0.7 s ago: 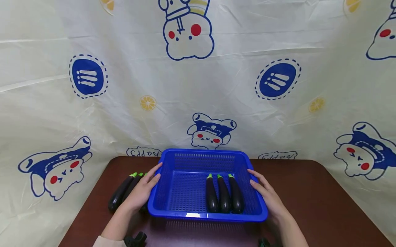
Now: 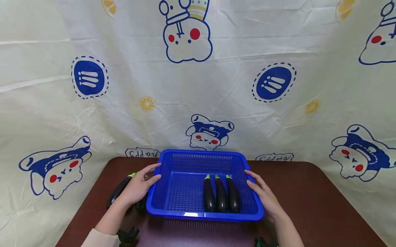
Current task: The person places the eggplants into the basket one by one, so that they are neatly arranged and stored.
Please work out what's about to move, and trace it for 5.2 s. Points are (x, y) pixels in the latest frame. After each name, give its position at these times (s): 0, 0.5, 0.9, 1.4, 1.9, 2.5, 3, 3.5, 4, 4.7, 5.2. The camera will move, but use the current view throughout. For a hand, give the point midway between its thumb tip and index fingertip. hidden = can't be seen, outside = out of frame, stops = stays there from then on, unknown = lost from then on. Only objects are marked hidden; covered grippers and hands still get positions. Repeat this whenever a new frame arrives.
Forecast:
dark purple eggplant with green stem: (119, 192) (119, 192) (119, 192) (119, 192) (119, 192) (117, 194) (118, 190) (122, 183) (131, 174) (153, 171) (159, 172)
left hand: (168, 168) (161, 168) (153, 169) (144, 172) (138, 180) (135, 186) (134, 183) (138, 177) (148, 170) (168, 164) (174, 166)

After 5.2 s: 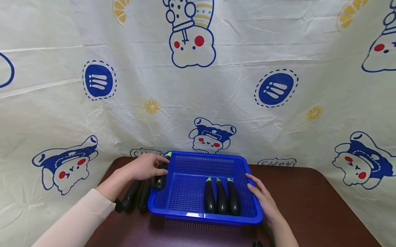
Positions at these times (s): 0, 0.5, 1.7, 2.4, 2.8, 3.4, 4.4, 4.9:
dark purple eggplant with green stem: (161, 172) (166, 174) (174, 183) (176, 190) (175, 191) stops
left hand: (176, 167) (182, 169) (189, 178) (190, 186) (189, 187) (188, 185) (190, 184) (189, 177)

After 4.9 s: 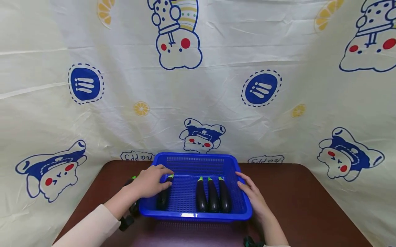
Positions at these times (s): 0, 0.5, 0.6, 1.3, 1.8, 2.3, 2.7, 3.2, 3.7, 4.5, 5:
dark purple eggplant with green stem: (124, 191) (124, 191) (124, 191) (124, 195) (122, 191) (125, 185) (130, 181) (142, 174) (159, 177) (174, 190) (175, 193)
left hand: (180, 178) (155, 166) (151, 169) (140, 186) (137, 185) (142, 180) (148, 174) (159, 168) (175, 173) (187, 184) (188, 187)

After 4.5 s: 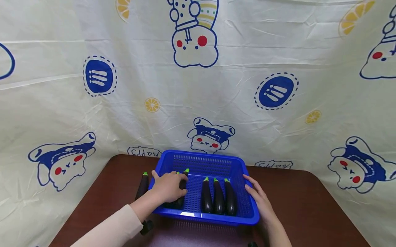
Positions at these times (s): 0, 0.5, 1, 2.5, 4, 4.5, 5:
dark purple eggplant with green stem: (142, 190) (142, 190) (142, 190) hidden (141, 185) (141, 182) (142, 177)
left hand: (194, 183) (195, 187) (195, 186) (187, 169) (157, 181) (156, 177) (158, 173)

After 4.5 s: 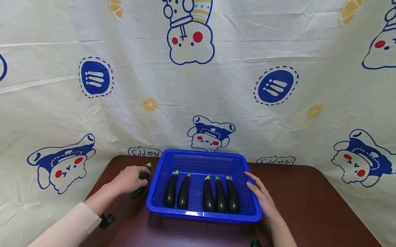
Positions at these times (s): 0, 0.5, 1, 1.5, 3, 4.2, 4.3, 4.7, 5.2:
dark purple eggplant with green stem: (141, 183) (141, 178) (144, 174) (147, 171) (172, 174) (190, 182) (191, 183) (196, 188) (197, 193)
left hand: (157, 177) (158, 172) (161, 169) (165, 166) (187, 172) (204, 184) (205, 186) (209, 188) (211, 194)

